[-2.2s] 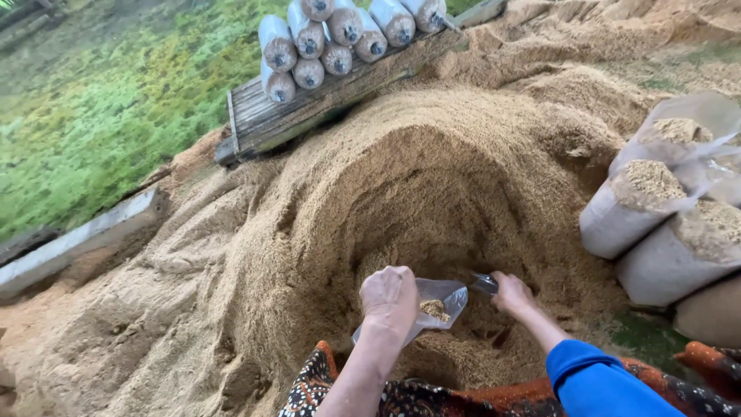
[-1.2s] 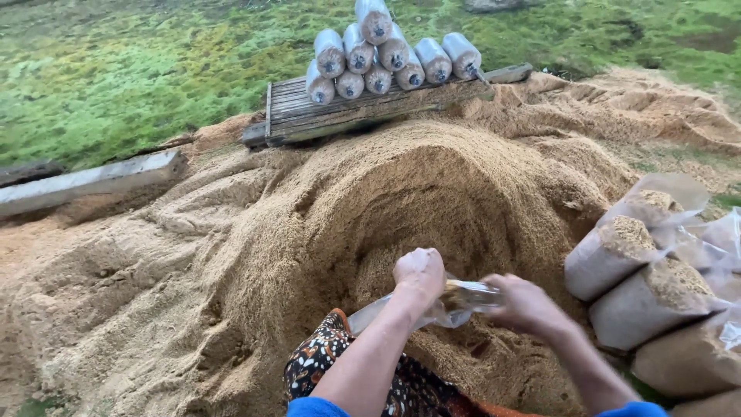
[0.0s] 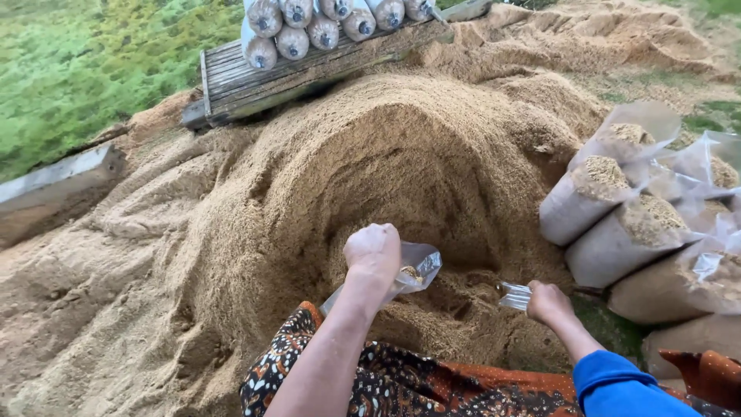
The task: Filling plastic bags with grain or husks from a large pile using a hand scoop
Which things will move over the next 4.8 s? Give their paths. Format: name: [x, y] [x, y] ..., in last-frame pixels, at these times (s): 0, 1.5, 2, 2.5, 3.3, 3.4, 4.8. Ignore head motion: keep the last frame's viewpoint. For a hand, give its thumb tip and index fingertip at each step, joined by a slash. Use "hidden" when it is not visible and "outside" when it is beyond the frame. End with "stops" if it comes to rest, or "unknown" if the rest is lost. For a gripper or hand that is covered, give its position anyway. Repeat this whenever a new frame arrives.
clear plastic bag of husks: [408, 273] [402, 276] [376, 286] [391, 274] [396, 268] [395, 264] [394, 280]
clear plastic hand scoop: [514, 297] [487, 248] [406, 258] [451, 238] [515, 279] [500, 275] [482, 253]
left hand: [384, 251]/[386, 258] [382, 245]/[383, 248] [376, 253]/[374, 254] [389, 272]/[365, 254] [371, 249]/[375, 257] [366, 245]/[370, 253] [390, 259]/[374, 258]
right hand: [531, 304]/[526, 292] [494, 273]/[491, 244] [426, 267]/[409, 239] [482, 252]/[470, 218] [526, 289]/[526, 274] [511, 284]/[511, 267] [497, 279]/[483, 246]

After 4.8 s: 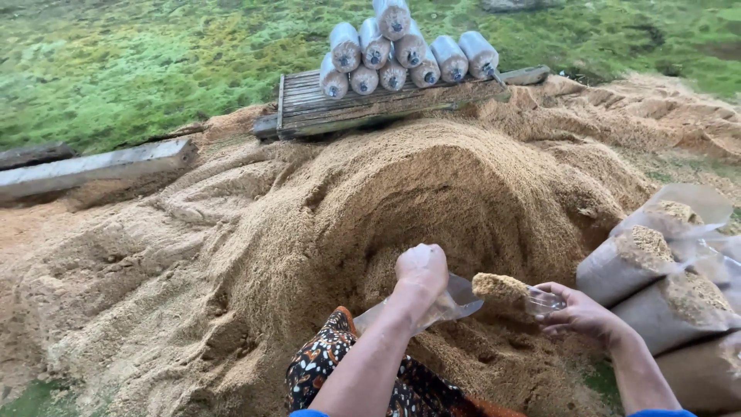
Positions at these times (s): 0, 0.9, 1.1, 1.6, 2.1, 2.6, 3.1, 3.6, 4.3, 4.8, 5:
clear plastic bag of husks: [447, 303] [411, 290] [407, 288] [408, 278] [412, 296] [410, 285] [420, 280] [419, 280] [415, 280] [412, 281] [408, 286]
clear plastic hand scoop: [528, 298] [429, 266] [427, 271] [432, 271] [437, 291] [487, 264] [552, 372] [534, 375] [505, 359] [506, 349] [508, 339]
left hand: [446, 282]/[430, 279] [402, 260]/[404, 266] [386, 251]/[386, 258] [382, 241]/[384, 248] [395, 256]/[393, 260] [387, 254]/[381, 255] [399, 244]/[397, 249] [398, 251]/[390, 252] [401, 249]/[387, 250] stops
right hand: [542, 326]/[530, 292] [462, 287]/[440, 259] [456, 290]/[438, 261] [458, 290]/[447, 256] [461, 306]/[455, 274] [502, 298]/[510, 271] [587, 401]/[587, 392] [548, 395]/[545, 375] [504, 380]/[508, 355] [504, 375]/[508, 350] [517, 362]/[518, 338]

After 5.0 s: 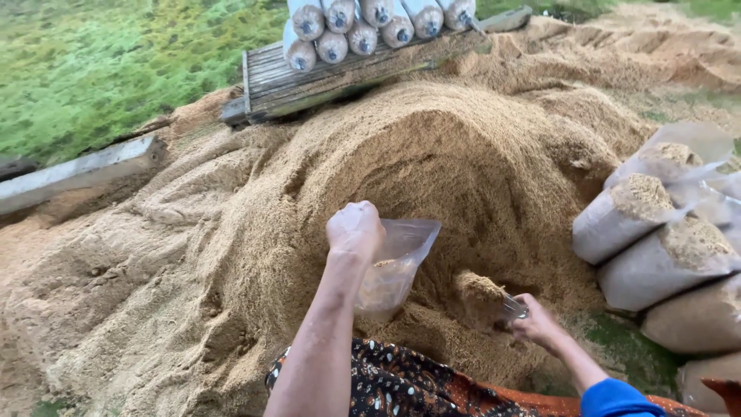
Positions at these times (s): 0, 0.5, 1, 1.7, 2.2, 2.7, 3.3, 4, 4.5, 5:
clear plastic hand scoop: [502, 302] [509, 234] [429, 243] [480, 207] [532, 314] [484, 292] [477, 279] [494, 233] [413, 244] [496, 222]
right hand: [513, 324]/[512, 300] [518, 263]/[514, 228] [457, 251]/[453, 226] [503, 231]/[518, 205] [563, 330]/[556, 323] [489, 316]/[493, 292] [479, 306]/[482, 282] [514, 263]/[498, 232] [444, 237]/[417, 225] [508, 253]/[525, 224]

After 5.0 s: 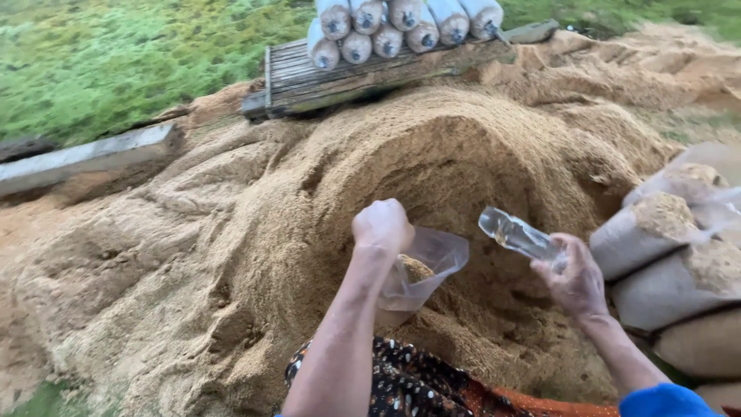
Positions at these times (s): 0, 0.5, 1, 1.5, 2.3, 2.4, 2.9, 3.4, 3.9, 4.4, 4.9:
clear plastic bag of husks: [417, 271] [426, 275] [422, 270] [424, 272] [427, 271] [429, 272] [415, 277] [418, 266] [426, 278] [451, 306] [423, 283]
clear plastic hand scoop: [521, 237] [541, 317] [506, 302] [494, 302] [529, 249] [524, 242] [430, 250] [499, 232] [536, 316] [528, 314] [516, 304]
left hand: [398, 232]/[391, 231] [406, 238]/[395, 240] [404, 237]/[388, 237] [405, 239]/[394, 239] [403, 230]/[397, 234] [403, 227]/[397, 232] [402, 225]/[393, 221] [397, 223]/[388, 231] [411, 244]/[400, 248] [413, 268]/[416, 287] [394, 251]/[387, 265]
right hand: [532, 269]/[551, 241] [556, 339]/[561, 315] [504, 321]/[510, 300] [492, 318]/[498, 301] [533, 276]/[533, 246] [533, 270]/[528, 238] [468, 249]/[443, 229] [517, 255]/[534, 227] [556, 335]/[562, 318] [545, 327]/[543, 305] [520, 322]/[525, 308]

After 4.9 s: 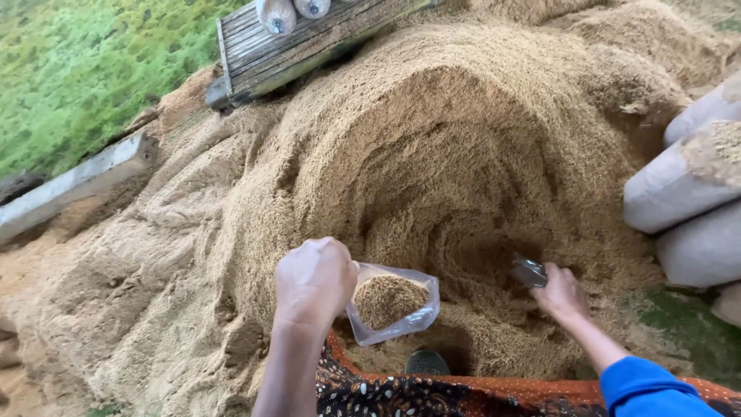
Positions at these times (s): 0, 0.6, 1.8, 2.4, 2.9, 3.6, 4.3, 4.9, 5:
clear plastic bag of husks: [391, 303] [392, 296] [400, 291] [389, 306] [390, 304] [399, 297] [396, 300] [391, 302] [388, 304]
clear plastic hand scoop: [528, 271] [504, 265] [529, 222] [399, 279] [550, 219] [546, 245] [519, 256] [427, 262] [412, 267]
left hand: [351, 273]/[347, 288] [351, 263]/[341, 267] [366, 244]/[364, 248] [382, 254]/[357, 248] [364, 258]/[351, 260] [362, 260]/[354, 264] [363, 257]/[357, 259] [367, 253]/[355, 248] [370, 248]/[353, 240]
right hand: [534, 291]/[539, 274] [502, 283]/[507, 262] [539, 259]/[534, 214] [440, 274]/[407, 257] [564, 254]/[593, 228] [565, 260]/[561, 248] [531, 284]/[531, 255] [476, 238]/[442, 218] [460, 245]/[428, 232]

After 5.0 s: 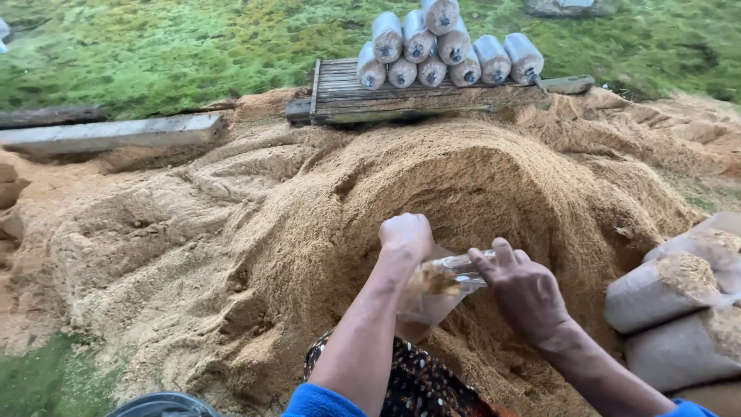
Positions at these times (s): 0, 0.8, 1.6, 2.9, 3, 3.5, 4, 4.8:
clear plastic hand scoop: [459, 272] [589, 370] [516, 361] [471, 264] [462, 261] [502, 259] [564, 369] [488, 326]
left hand: [431, 246]/[415, 238] [419, 248]/[409, 248] [417, 246]/[404, 245] [428, 246]/[413, 246] [426, 245]/[412, 245] [427, 251]/[409, 251] [413, 252]/[401, 256] [406, 245]/[399, 248]
right hand: [503, 266]/[482, 248] [625, 389]/[624, 379] [526, 381]/[525, 362] [513, 262]/[496, 239] [502, 259]/[483, 236] [537, 273]/[537, 245] [594, 381]/[590, 373] [489, 336]/[496, 332]

